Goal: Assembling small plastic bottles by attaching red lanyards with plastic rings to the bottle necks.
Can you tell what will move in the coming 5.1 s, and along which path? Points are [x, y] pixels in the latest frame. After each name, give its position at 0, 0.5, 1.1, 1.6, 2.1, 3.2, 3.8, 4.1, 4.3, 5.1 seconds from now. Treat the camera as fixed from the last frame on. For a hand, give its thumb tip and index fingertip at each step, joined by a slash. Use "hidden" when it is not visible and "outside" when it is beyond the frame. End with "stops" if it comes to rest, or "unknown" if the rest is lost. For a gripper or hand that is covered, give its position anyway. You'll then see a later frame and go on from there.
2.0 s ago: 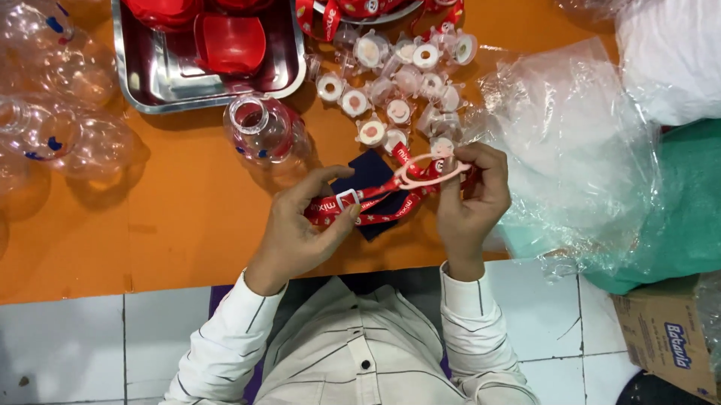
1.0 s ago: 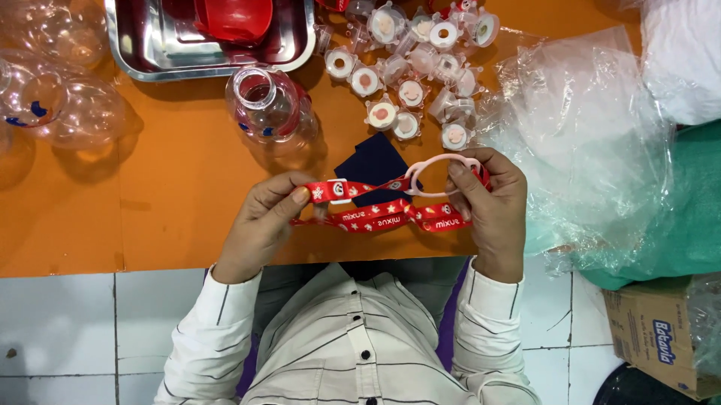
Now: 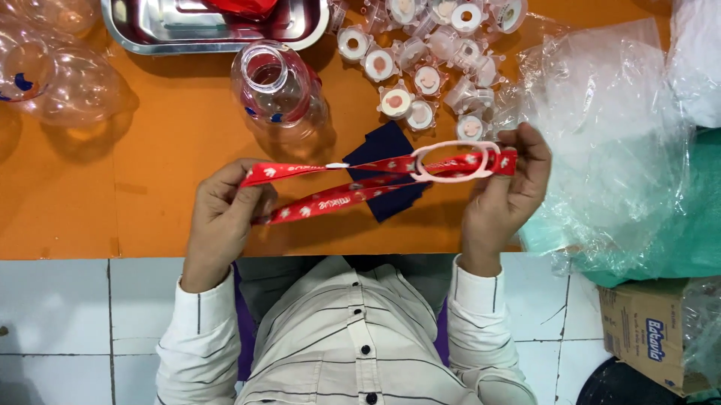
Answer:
red lanyard with pink ring: [377, 180] [327, 185] [341, 207] [369, 189] [345, 189] [354, 182] [377, 193] [380, 185] stops
left hand: [261, 183]/[279, 171] [194, 167]/[208, 179] [238, 176]/[252, 190] [274, 191]/[281, 198] [212, 193]/[224, 182] [211, 185]/[233, 179] [266, 201]/[280, 198] [275, 197]/[283, 177] [350, 215]/[334, 152] [332, 194]/[336, 159]
right hand: [507, 150]/[523, 130] [437, 186]/[433, 171] [411, 219]/[406, 202] [490, 161]/[473, 175] [479, 175]/[457, 184] [487, 153]/[468, 161] [505, 133]/[482, 156] [493, 131]/[472, 155] [464, 138]/[444, 154] [449, 141]/[436, 171]

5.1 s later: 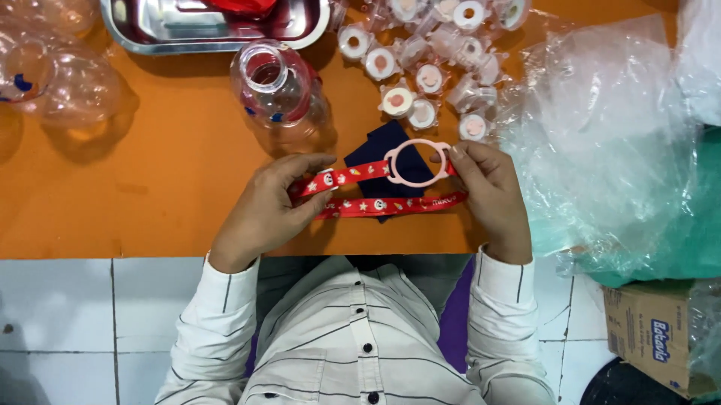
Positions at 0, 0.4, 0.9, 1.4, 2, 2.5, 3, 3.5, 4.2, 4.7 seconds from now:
red lanyard with pink ring: [377, 186] [362, 186] [346, 188] [349, 184] [349, 183] [349, 185] [353, 184] [350, 186] [349, 192] [364, 181]
left hand: [329, 194]/[333, 158] [321, 193]/[329, 164] [327, 195]/[329, 176] [321, 188]/[319, 179] [314, 185]/[316, 185] [326, 190]/[324, 161] [307, 199]/[303, 149] [293, 202]/[290, 151] [280, 210]/[285, 151] [268, 187]/[290, 168]
right hand: [447, 139]/[434, 170] [365, 194]/[376, 157] [335, 195]/[334, 168] [342, 189]/[344, 166] [344, 188]/[348, 167] [341, 193]/[347, 170] [356, 184]/[359, 164] [356, 184]/[356, 165] [387, 190]/[386, 166] [440, 170]/[444, 157]

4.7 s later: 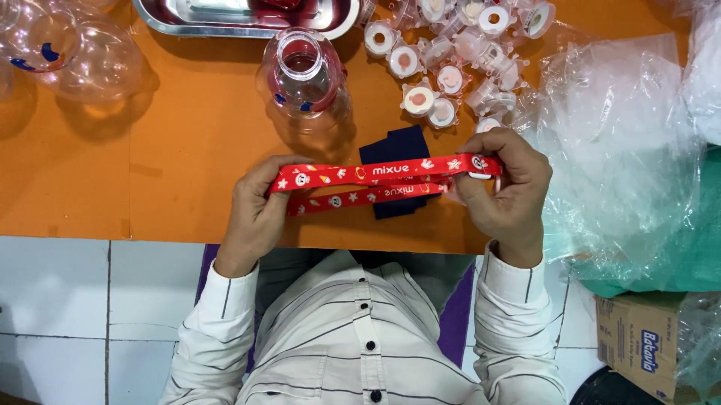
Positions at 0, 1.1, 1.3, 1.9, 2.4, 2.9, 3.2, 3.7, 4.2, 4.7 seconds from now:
red lanyard with pink ring: [385, 178] [427, 182] [424, 178] [349, 171] [342, 182] [320, 190] [374, 183] [384, 177] [391, 187] [398, 190]
left hand: [288, 179]/[312, 161] [385, 226]/[370, 186] [372, 196]/[376, 167] [228, 169]/[226, 162] [264, 182]/[239, 148] [407, 198]/[413, 144] [383, 196]/[404, 139] [376, 185]/[406, 127] [386, 200]/[434, 131] [396, 193]/[441, 118]
right hand: [462, 172]/[467, 159] [484, 172]/[495, 150] [466, 173]/[467, 154] [463, 148]/[449, 128] [435, 165]/[432, 144] [412, 178]/[417, 155] [423, 176]/[418, 159] [441, 175]/[433, 151] [414, 177]/[415, 181] [427, 173]/[417, 183]

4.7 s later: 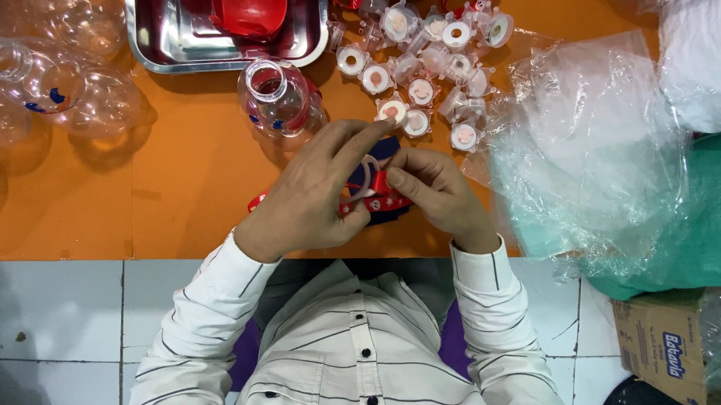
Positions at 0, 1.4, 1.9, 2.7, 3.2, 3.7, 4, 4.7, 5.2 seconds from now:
red lanyard with pink ring: [363, 194] [327, 202] [297, 199] [261, 197] [269, 177] [260, 166] [261, 165] [287, 164] [286, 172]
left hand: [363, 197]/[389, 124] [234, 201]/[227, 169] [191, 187]/[179, 171] [207, 183]/[198, 162] [255, 144]/[257, 136] [238, 91]/[239, 96] [229, 79]/[238, 88] [235, 70]/[233, 89] [231, 88]/[229, 106]
right hand: [389, 176]/[384, 187] [432, 178]/[424, 189] [399, 174]/[395, 181] [326, 177]/[319, 184] [293, 158]/[293, 157] [273, 107]/[285, 120] [280, 83]/[293, 104] [315, 65]/[324, 92] [317, 90]/[325, 104]

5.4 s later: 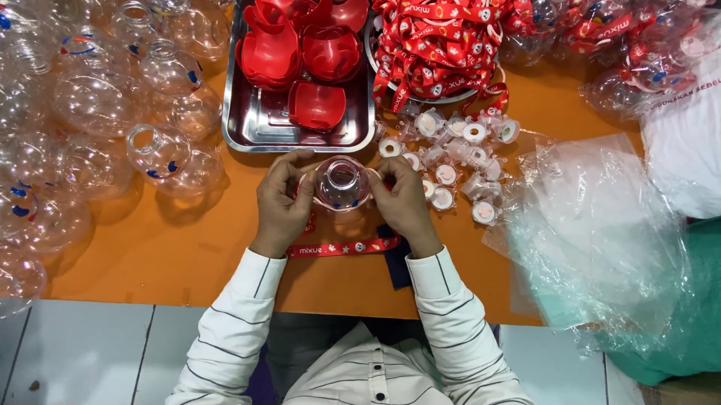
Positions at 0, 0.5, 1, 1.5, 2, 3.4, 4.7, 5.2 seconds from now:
red lanyard with pink ring: [341, 240] [341, 241] [335, 243] [330, 244] [323, 244] [333, 241] [345, 235] [345, 235]
clear plastic bottle with red collar: [341, 189] [341, 189] [343, 196] [342, 197] [342, 196] [343, 202] [346, 201] [363, 198]
left hand: [309, 173]/[304, 184] [311, 173]/[310, 189] [315, 190]/[317, 204] [310, 192]/[312, 207] [307, 200]/[305, 186] [325, 229]/[320, 166] [371, 212]/[349, 165] [394, 211]/[366, 162]
right hand: [370, 175]/[376, 184] [367, 166]/[372, 184] [327, 230]/[337, 161] [322, 224]/[340, 162] [320, 218]/[349, 164] [353, 227]/[375, 162] [338, 223]/[359, 165] [435, 162]/[444, 118]

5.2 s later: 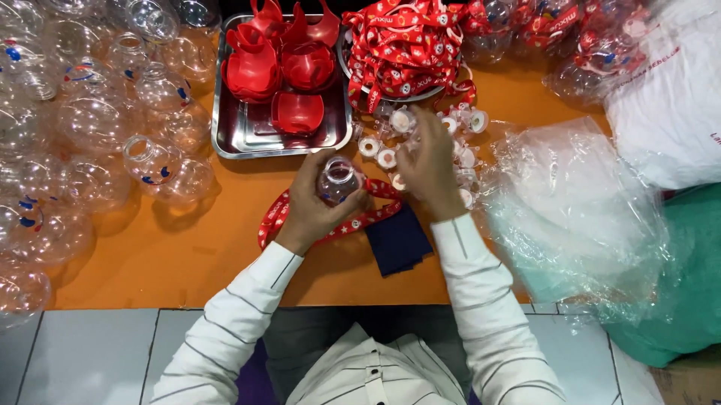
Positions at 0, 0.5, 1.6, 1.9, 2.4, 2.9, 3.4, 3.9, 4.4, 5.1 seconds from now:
clear plastic bottle with red collar: [338, 185] [347, 176] [339, 179] [338, 180] [341, 180] [343, 180] [343, 180] [342, 180] [344, 180] [353, 187]
clear cap with white top: [402, 120] [402, 117] [342, 161] [341, 160] [344, 161] [350, 163] [347, 162] [347, 160] [348, 161] [353, 166]
left hand: [368, 194]/[338, 151] [369, 187]/[343, 144] [364, 189]/[342, 144] [370, 191]/[344, 143] [367, 190]/[341, 146] [372, 191]/[344, 146] [369, 190]/[343, 146] [374, 188]/[344, 145] [373, 188]/[344, 146] [314, 205]/[286, 132]
right hand: [405, 149]/[408, 108] [388, 128]/[405, 119] [333, 188]/[349, 128] [339, 177]/[336, 124] [340, 176]/[354, 108] [336, 177]/[366, 105] [332, 183]/[366, 103] [335, 177]/[365, 106] [334, 179]/[363, 108] [397, 166]/[407, 110]

